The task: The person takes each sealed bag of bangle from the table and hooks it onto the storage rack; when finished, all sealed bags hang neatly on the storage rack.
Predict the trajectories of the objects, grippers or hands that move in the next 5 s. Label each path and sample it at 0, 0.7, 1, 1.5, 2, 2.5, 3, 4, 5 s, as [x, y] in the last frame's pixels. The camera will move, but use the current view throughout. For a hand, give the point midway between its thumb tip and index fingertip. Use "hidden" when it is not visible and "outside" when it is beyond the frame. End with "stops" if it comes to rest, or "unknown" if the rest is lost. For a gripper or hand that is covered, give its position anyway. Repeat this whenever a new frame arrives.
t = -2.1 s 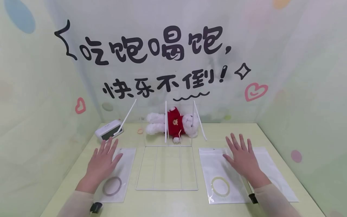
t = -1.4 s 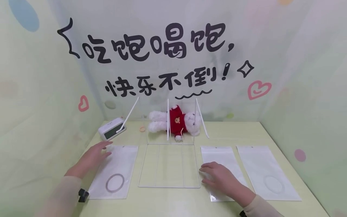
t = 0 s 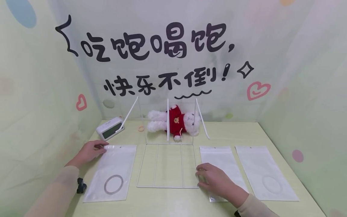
sealed bag with brown bangle: [111, 173] [111, 173] [111, 171] [116, 166] [121, 162] [115, 153] [112, 152] [119, 139] [133, 131]
left hand: [106, 148] [102, 146] [99, 145] [99, 139] [100, 138] [89, 134] [84, 129] [98, 115] [101, 118]

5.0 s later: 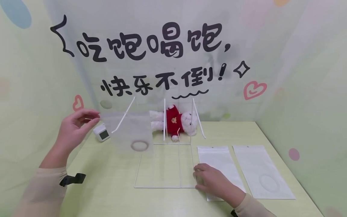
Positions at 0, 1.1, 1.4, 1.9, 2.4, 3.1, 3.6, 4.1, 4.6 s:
left hand: [97, 118] [122, 179] [132, 178] [138, 181] stops
right hand: [196, 182] [196, 182] [196, 182] [197, 181] [211, 162] [228, 148] [227, 149] [229, 148] [230, 150]

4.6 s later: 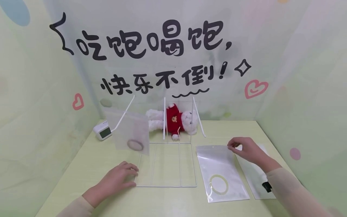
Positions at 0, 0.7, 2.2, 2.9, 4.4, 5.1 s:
sealed bag with yellow-green bangle: [221, 172] [221, 171] [204, 170] [193, 165] [178, 144] [171, 133]
right hand: [230, 149] [231, 149] [212, 150] [204, 142] [186, 121] [183, 110]

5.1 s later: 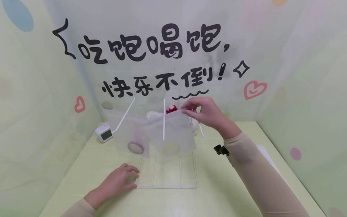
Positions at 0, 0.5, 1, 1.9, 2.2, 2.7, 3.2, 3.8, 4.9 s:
sealed bag with white bangle: [264, 154] [264, 154] [264, 154] [264, 154] [264, 154] [262, 171] [262, 171] [262, 170] [256, 163]
right hand: [183, 111] [197, 110] [224, 128] [255, 141] [258, 146] [262, 150] [264, 147] [270, 147] [268, 142]

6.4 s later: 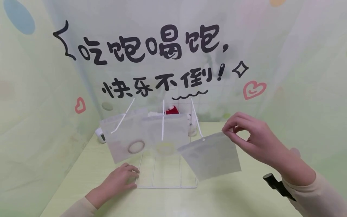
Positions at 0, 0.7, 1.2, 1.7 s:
sealed bag with white bangle: [212, 156] [212, 152] [204, 139] [198, 136]
right hand: [227, 134] [224, 129] [218, 122] [216, 116]

